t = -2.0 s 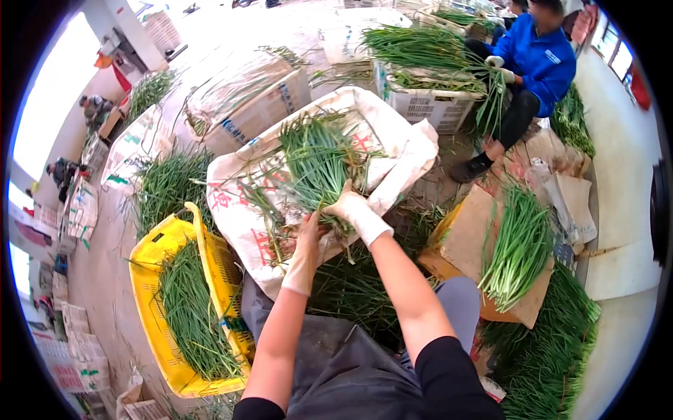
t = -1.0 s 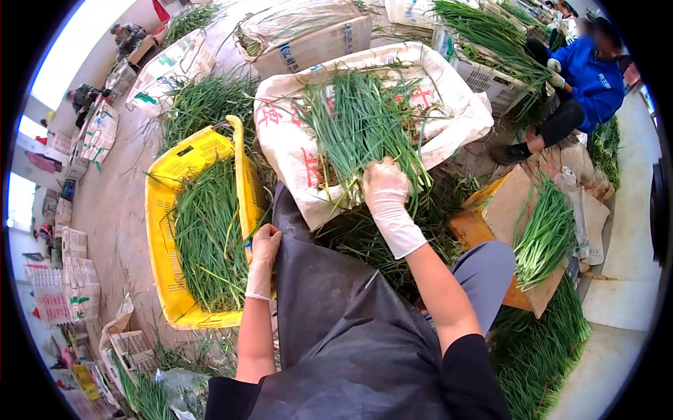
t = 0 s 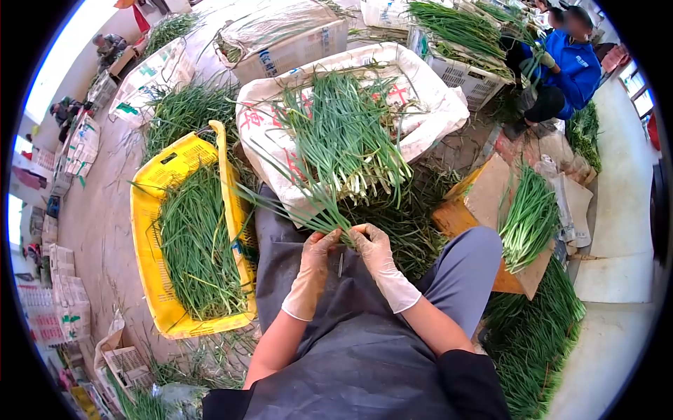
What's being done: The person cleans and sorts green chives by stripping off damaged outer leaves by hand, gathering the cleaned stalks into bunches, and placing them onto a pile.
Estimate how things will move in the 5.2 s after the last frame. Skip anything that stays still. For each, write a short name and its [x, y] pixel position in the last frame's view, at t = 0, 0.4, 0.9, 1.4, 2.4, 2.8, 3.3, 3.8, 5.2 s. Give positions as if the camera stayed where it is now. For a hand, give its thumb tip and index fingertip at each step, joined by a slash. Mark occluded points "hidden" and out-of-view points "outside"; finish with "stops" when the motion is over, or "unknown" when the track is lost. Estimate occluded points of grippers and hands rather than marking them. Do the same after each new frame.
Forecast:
bunch of cleaned chives: [319, 213] [301, 213] [309, 222] [307, 223] [298, 232] [219, 217] [307, 203] [287, 214] [281, 209]
left hand: [337, 230]/[337, 229] [316, 219]/[315, 223] [336, 236]/[343, 232] [341, 243]/[340, 232] [319, 245]/[322, 232] [244, 223]/[231, 209] [320, 213]/[324, 214] [312, 222]/[318, 220] [298, 221]/[302, 221]
right hand: [352, 233]/[352, 234] [399, 241]/[405, 236] [345, 251]/[347, 249] [354, 243]/[355, 245] [348, 252]/[344, 253] [373, 213]/[377, 206] [338, 235]/[344, 231] [377, 240]/[382, 242] [336, 191]/[345, 188]

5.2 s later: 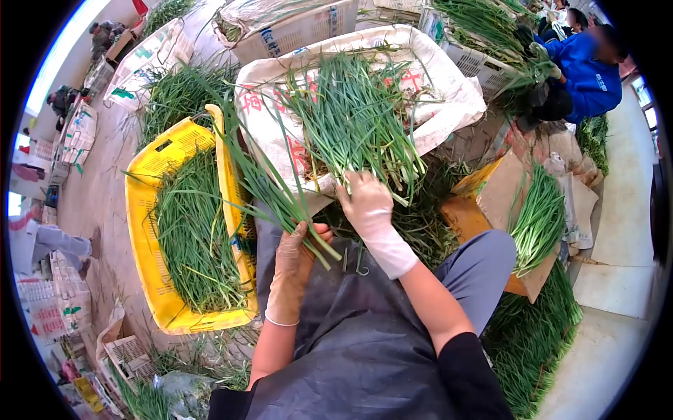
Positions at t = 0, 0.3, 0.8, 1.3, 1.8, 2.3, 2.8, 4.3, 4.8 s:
bunch of cleaned chives: [284, 208] [259, 213] [321, 219] [314, 223] [322, 217] [258, 218] [285, 218] [273, 229] [263, 228]
left hand: [303, 222]/[308, 221] [274, 219]/[286, 215] [341, 238]/[342, 237] [331, 243]/[333, 244] [342, 243]/[340, 244] [276, 235]/[282, 220] [315, 232]/[315, 231] [306, 255]/[305, 252] [279, 254]/[286, 248]
right hand: [345, 188]/[355, 184] [360, 172]/[365, 172] [350, 243]/[349, 247] [351, 240]/[354, 235] [349, 246]/[345, 250] [363, 222]/[369, 207] [356, 238]/[360, 232] [358, 256]/[352, 259] [327, 227]/[322, 226]

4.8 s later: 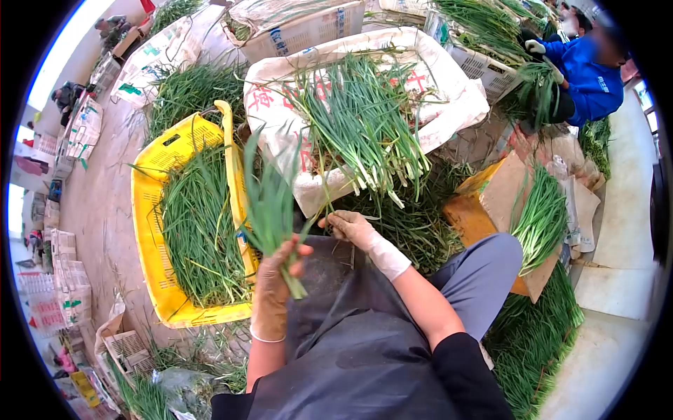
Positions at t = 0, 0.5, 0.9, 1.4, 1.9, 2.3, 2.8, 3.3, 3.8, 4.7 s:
bunch of cleaned chives: [271, 218] [279, 196] [310, 213] [297, 204] [293, 213] [305, 226] [291, 218] [223, 211] [279, 210] [306, 256]
left hand: [286, 244]/[293, 239] [304, 200]/[314, 199] [339, 226]/[343, 223] [324, 212]/[328, 206] [325, 227]/[321, 223] [336, 246]/[332, 241] [324, 243]/[316, 235] [253, 214]/[260, 212] [302, 214]/[307, 211] [334, 265]/[334, 263]
right hand: [334, 221]/[328, 221] [368, 170]/[373, 166] [366, 230]/[369, 225] [353, 198]/[352, 205] [349, 236]/[356, 227] [350, 236]/[347, 238] [370, 221]/[366, 225] [398, 237]/[402, 230] [360, 185]/[373, 163] [369, 252]/[363, 256]

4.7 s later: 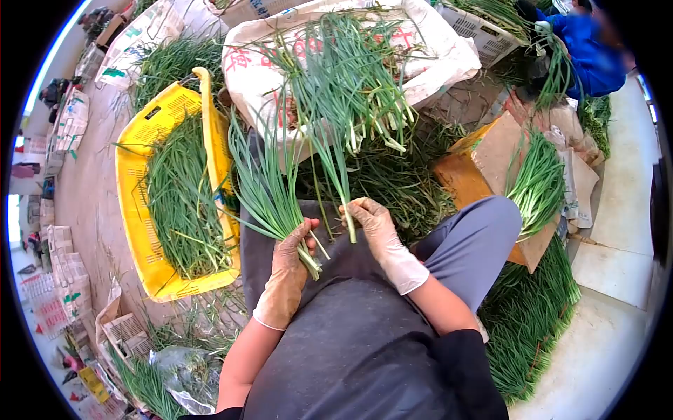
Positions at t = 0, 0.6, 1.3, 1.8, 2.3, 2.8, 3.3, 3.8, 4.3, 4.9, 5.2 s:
bunch of cleaned chives: [280, 212] [297, 191] [203, 151] [267, 165] [292, 174] [271, 172] [288, 173] [276, 173] [267, 178] [279, 174] [285, 179]
left hand: [309, 221]/[310, 220] [330, 215]/[335, 217] [239, 170]/[250, 159] [297, 176]/[301, 175] [318, 192]/[320, 190] [295, 191]/[297, 188] [317, 204]/[313, 198] [294, 197]/[299, 196] [295, 200]/[292, 196] [306, 192]/[306, 187] [313, 198]/[316, 199]
right hand: [347, 206]/[342, 212] [358, 208]/[357, 214] [360, 142]/[370, 145] [367, 141]/[372, 136] [325, 199]/[333, 191] [372, 193]/[371, 200] [321, 175]/[336, 172] [368, 187]/[370, 199] [383, 212]/[387, 213] [336, 182]/[334, 191] [342, 206]/[345, 206]

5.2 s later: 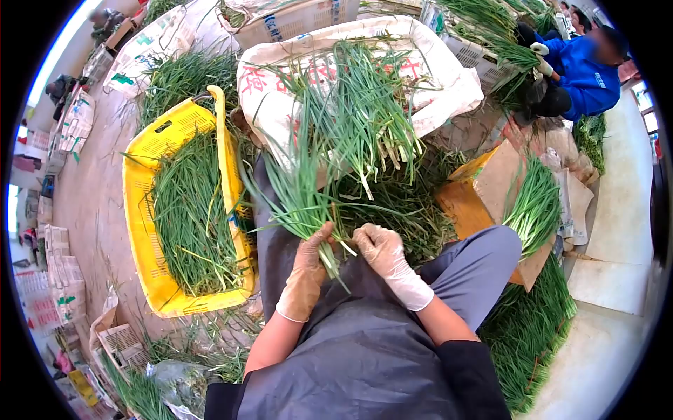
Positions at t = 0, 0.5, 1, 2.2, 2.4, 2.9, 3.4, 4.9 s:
bunch of cleaned chives: [303, 206] [291, 207] [291, 208] [299, 198] [310, 206] [299, 206] [263, 182] [302, 214]
left hand: [330, 225]/[332, 226] [314, 227]/[320, 228] [315, 229]/[319, 224] [322, 222]/[327, 219] [334, 236]/[336, 227] [326, 228]/[328, 223] [296, 201]/[295, 195] [326, 247]/[324, 236]
right hand: [358, 233]/[360, 234] [350, 226]/[347, 230] [329, 255]/[327, 231] [383, 231]/[389, 223] [346, 219]/[341, 220] [360, 222]/[364, 227] [356, 161]/[364, 162] [338, 235]/[340, 213]

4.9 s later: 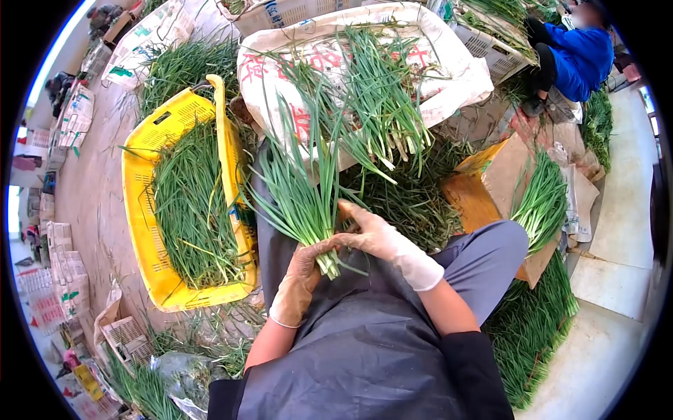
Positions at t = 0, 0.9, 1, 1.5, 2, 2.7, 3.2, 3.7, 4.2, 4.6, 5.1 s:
bunch of cleaned chives: [305, 208] [286, 207] [297, 208] [279, 197] [287, 203] [273, 206] [265, 180] [274, 192] [264, 194] [296, 207] [256, 194]
left hand: [330, 243]/[329, 231] [328, 238]/[325, 228] [328, 233]/[326, 224] [313, 221]/[315, 208] [328, 227]/[324, 221] [314, 224]/[311, 216] [303, 200]/[306, 194] [308, 212]/[308, 206] [301, 215]/[298, 209] [336, 233]/[335, 226] [280, 216]/[281, 205]
right hand: [343, 231]/[345, 207] [344, 224]/[350, 224] [342, 231]/[348, 230] [366, 215]/[359, 219] [335, 230]/[337, 227] [333, 241]/[332, 233] [375, 179]/[380, 176] [379, 174]/[387, 172] [379, 229]/[373, 226] [347, 226]/[346, 221] [369, 208]/[386, 183]

